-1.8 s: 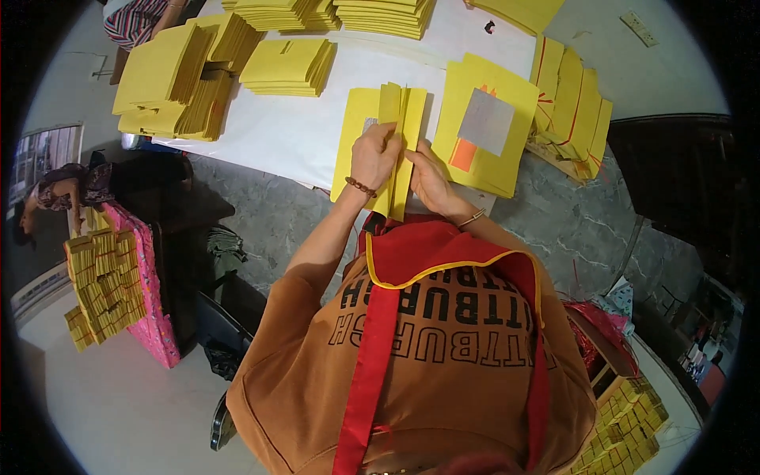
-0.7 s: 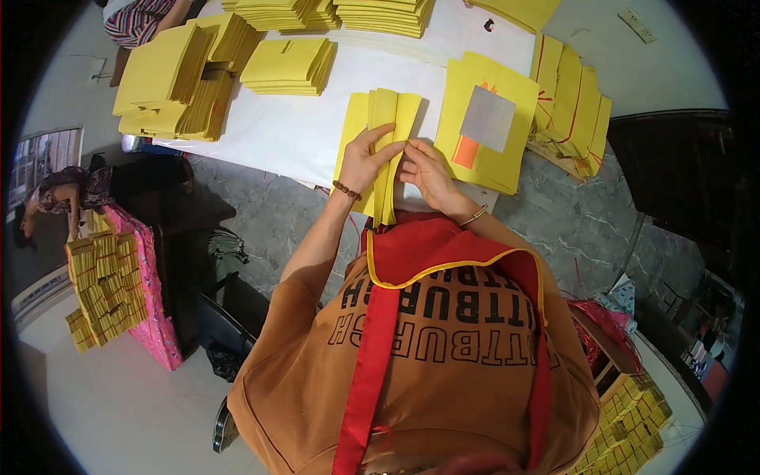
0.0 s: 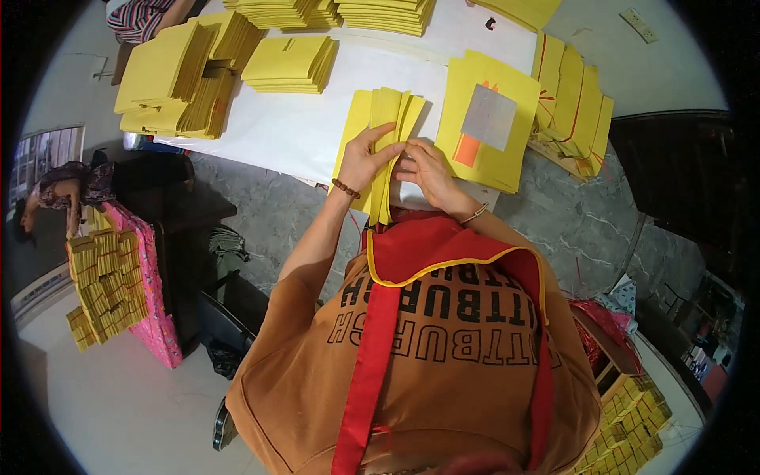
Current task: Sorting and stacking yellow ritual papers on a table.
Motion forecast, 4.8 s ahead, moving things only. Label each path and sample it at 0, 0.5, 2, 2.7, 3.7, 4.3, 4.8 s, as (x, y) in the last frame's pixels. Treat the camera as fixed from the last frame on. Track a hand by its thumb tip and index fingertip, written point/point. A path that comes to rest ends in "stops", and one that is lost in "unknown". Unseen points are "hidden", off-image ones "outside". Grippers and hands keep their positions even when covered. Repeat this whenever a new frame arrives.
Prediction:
yellow paper stack with silver foil square: (381, 148) (379, 149) (381, 146) (382, 147) (384, 126) stops
left hand: (401, 147)/(394, 127) (387, 141)/(389, 128) (393, 141)/(390, 126) (371, 135)/(370, 113) (348, 124)/(337, 104) (354, 132)/(337, 100) (438, 149)/(434, 126)
right hand: (409, 145)/(402, 145) (408, 145)/(402, 146) (406, 146)/(398, 147) (414, 145)/(407, 143) (403, 130)/(393, 107) (527, 120)/(536, 111) (513, 109)/(526, 103)

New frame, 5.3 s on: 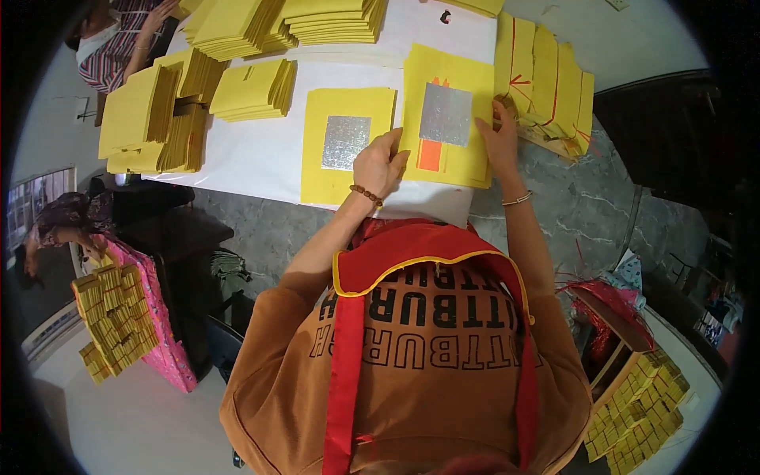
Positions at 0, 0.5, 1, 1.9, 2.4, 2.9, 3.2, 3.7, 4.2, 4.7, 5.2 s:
yellow paper stack with silver foil and orange print: (446, 116) (456, 125) (450, 111) (450, 119) (457, 120) (441, 106) (461, 99) (459, 75) (459, 68) (454, 53) (466, 112)
left hand: (406, 154)/(399, 134) (430, 174)/(427, 170) (408, 151)/(403, 135) (414, 146)/(407, 134) (382, 122)/(407, 120) (413, 128)/(400, 107) (420, 113)/(420, 79) (412, 74)/(410, 46) (416, 78)/(415, 55) (420, 70)/(412, 66) (386, 113)/(415, 113)
right hand: (477, 117)/(488, 101) (508, 122)/(518, 106) (490, 119)/(502, 99) (481, 140)/(482, 125) (497, 138)/(479, 132) (456, 144)/(444, 133) (517, 133)/(522, 115) (493, 110)/(503, 92) (492, 96)/(499, 78) (554, 101)/(516, 72) (496, 130)/(492, 113)

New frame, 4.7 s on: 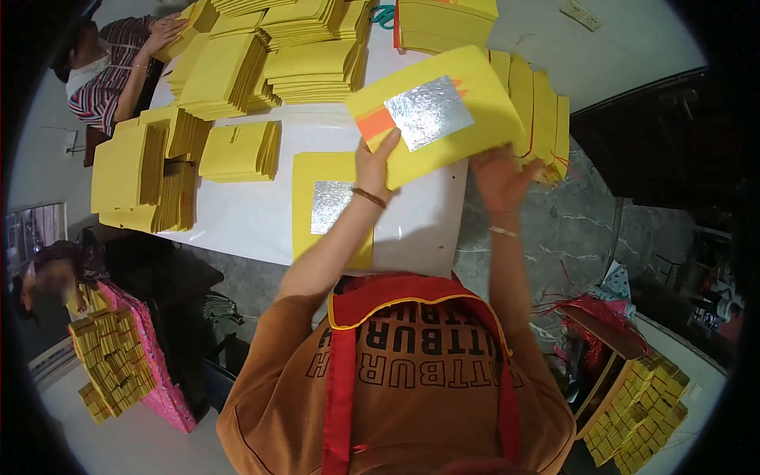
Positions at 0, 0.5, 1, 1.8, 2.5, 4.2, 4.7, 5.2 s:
yellow paper stack with silver foil and orange print: (432, 115) (445, 170) (434, 186) (420, 188) (417, 192) (419, 185) (425, 187) (419, 190)
left hand: (400, 135)/(392, 128) (370, 179)/(397, 175) (331, 217)/(309, 202) (313, 209)/(296, 184) (354, 202)/(348, 179) (422, 193)/(422, 178) (420, 186)/(424, 180) (384, 167)/(377, 149)
right hand: (529, 154)/(493, 126) (475, 184)/(470, 166) (461, 201)/(466, 179) (446, 205)/(452, 182) (444, 209)/(460, 178) (436, 202)/(431, 187) (430, 205)/(437, 185) (442, 204)/(443, 181)

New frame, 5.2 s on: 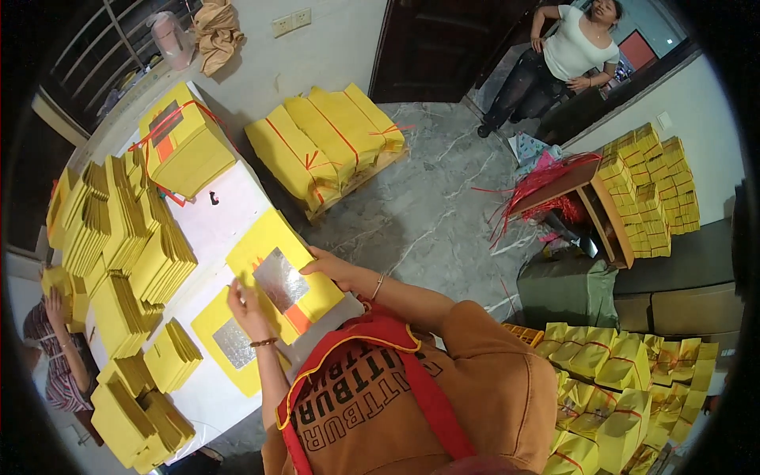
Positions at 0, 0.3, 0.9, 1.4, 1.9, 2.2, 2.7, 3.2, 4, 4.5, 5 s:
yellow paper stack with silver foil and orange print: (281, 278) (259, 275) (279, 276) (289, 263) (291, 273) (292, 276) (295, 281) (288, 282) (274, 278) (283, 263) (294, 260)
left hand: (247, 288)/(234, 280) (218, 303)/(240, 287) (264, 305)/(248, 283) (282, 292)/(252, 269) (283, 300)/(257, 276) (284, 299)/(260, 277) (287, 302)/(265, 284) (273, 305)/(258, 287) (266, 300)/(241, 281) (298, 296)/(261, 269) (305, 289)/(277, 265)
right hand: (302, 272)/(292, 255) (286, 269)/(270, 249) (309, 271)/(296, 253) (306, 234)/(299, 229) (307, 243)/(299, 242) (306, 246)/(300, 246) (307, 249)/(306, 250) (312, 247)/(301, 247) (307, 257)/(296, 251) (297, 233)/(283, 242) (305, 252)/(286, 265)

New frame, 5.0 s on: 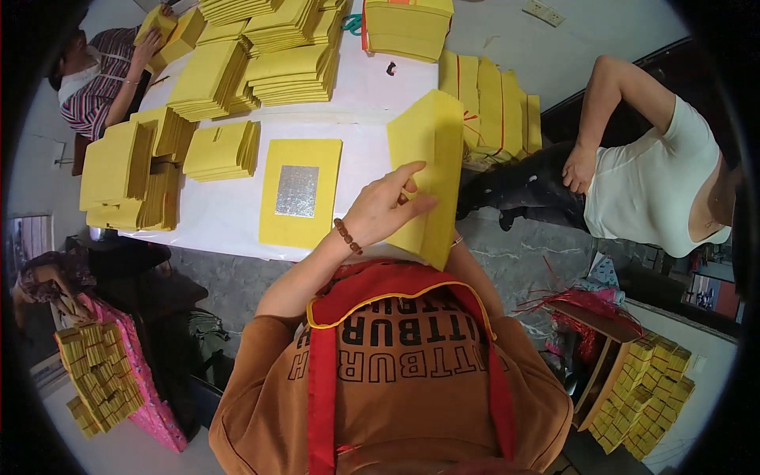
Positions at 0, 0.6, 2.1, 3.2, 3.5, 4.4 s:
yellow paper stack with silver foil and orange print: (427, 176) (440, 181) stops
left hand: (427, 206)/(419, 166) (449, 213)/(426, 153) (389, 176)/(401, 178) (391, 176)/(400, 180) (395, 174)/(400, 167) (440, 213)/(413, 156)
right hand: (433, 178)/(408, 172) (436, 195)/(412, 187) (435, 195)/(410, 184) (441, 189)/(411, 175) unknown

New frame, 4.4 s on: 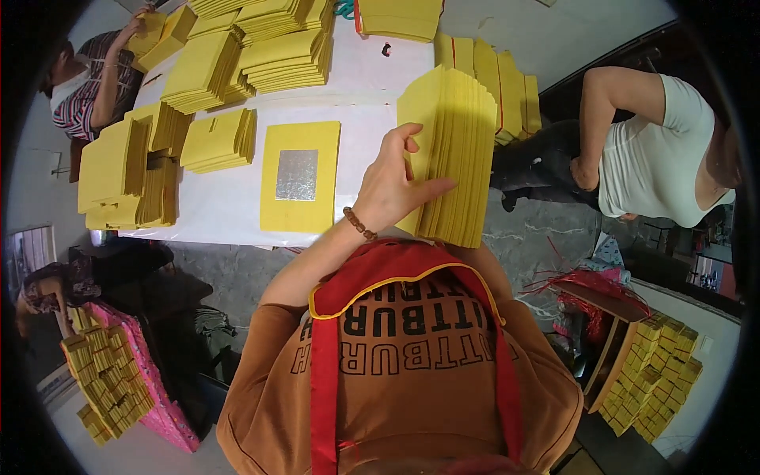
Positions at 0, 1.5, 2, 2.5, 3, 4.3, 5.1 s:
left hand: (445, 187)/(414, 131) (426, 162)/(426, 168) (439, 216)/(443, 178) (438, 233)/(459, 189) (396, 191)/(392, 181) (357, 174)/(359, 179) (414, 172)/(414, 173)
right hand: (422, 139)/(391, 127) (453, 135)/(427, 117) (460, 146)/(439, 126) (438, 162)/(417, 142) (458, 138)/(420, 124) (435, 152)/(420, 144) (431, 165)/(430, 158)

